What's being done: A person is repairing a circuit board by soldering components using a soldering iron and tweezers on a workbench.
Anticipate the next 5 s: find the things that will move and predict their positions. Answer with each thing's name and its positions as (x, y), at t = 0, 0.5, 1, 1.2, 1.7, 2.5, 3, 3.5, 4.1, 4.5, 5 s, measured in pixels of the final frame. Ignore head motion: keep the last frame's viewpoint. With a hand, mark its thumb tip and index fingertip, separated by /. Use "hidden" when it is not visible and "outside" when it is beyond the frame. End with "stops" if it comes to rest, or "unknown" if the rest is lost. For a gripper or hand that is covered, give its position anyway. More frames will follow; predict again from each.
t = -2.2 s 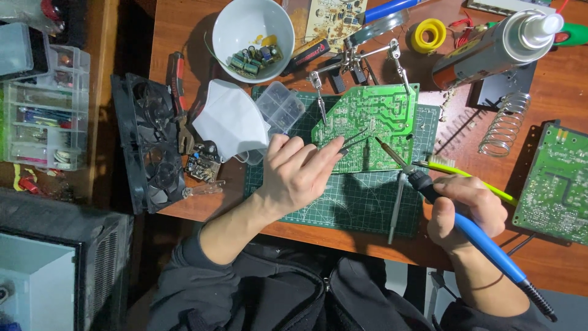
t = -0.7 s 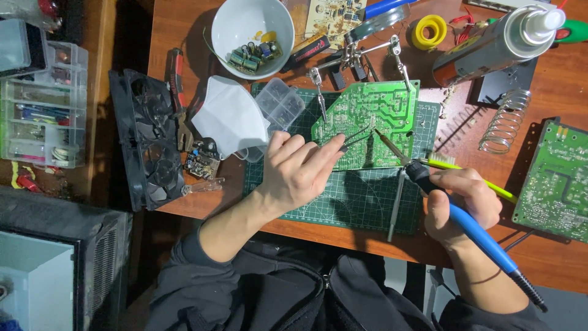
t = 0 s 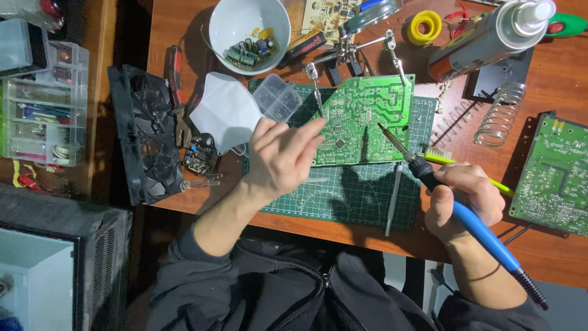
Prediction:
blue-handled soldering iron: (458, 210) (459, 214) (477, 224) (484, 236) (464, 240) (458, 237) stops
black tweezers: (329, 150) (319, 163) (333, 168) (344, 189) (350, 187) (347, 177) stops
left hand: (323, 135)/(326, 125) (309, 170)/(298, 162) (331, 179)/(311, 169) (349, 202)/(331, 194) (338, 189)/(345, 188) (345, 179)/(338, 186) (347, 178)/(340, 188) (343, 177)/(344, 183) stops
right hand: (442, 189)/(445, 179) (444, 195)/(447, 183) (467, 211)/(467, 186) (472, 231)/(472, 195) (451, 244)/(445, 208) (441, 234)/(437, 205) (440, 232)/(437, 204) (440, 228)/(437, 203) (441, 226)/(439, 200) (440, 222)/(441, 199) (443, 220)/(442, 199)

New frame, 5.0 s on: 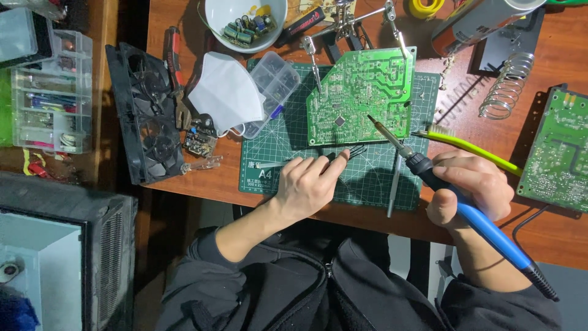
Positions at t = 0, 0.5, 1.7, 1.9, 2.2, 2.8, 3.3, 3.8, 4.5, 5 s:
blue-handled soldering iron: (462, 206) (462, 206) (494, 208) (493, 209) (481, 204) (473, 199) stops
black tweezers: (348, 153) (348, 152) (349, 142) (354, 136) (357, 135) (357, 137) (357, 136) (354, 135) stops
left hand: (342, 156)/(344, 158) (338, 156)/(343, 155) (342, 150)/(346, 143) (340, 142)/(352, 135) (339, 141)/(353, 135) (340, 143)/(354, 137) (347, 144)/(353, 135) (348, 145)/(350, 135) stops
right hand: (443, 192)/(443, 173) (443, 191)/(444, 172) (486, 182)/(478, 177) (483, 179)/(478, 182) (463, 173)/(462, 182) (452, 169)/(451, 179) stops

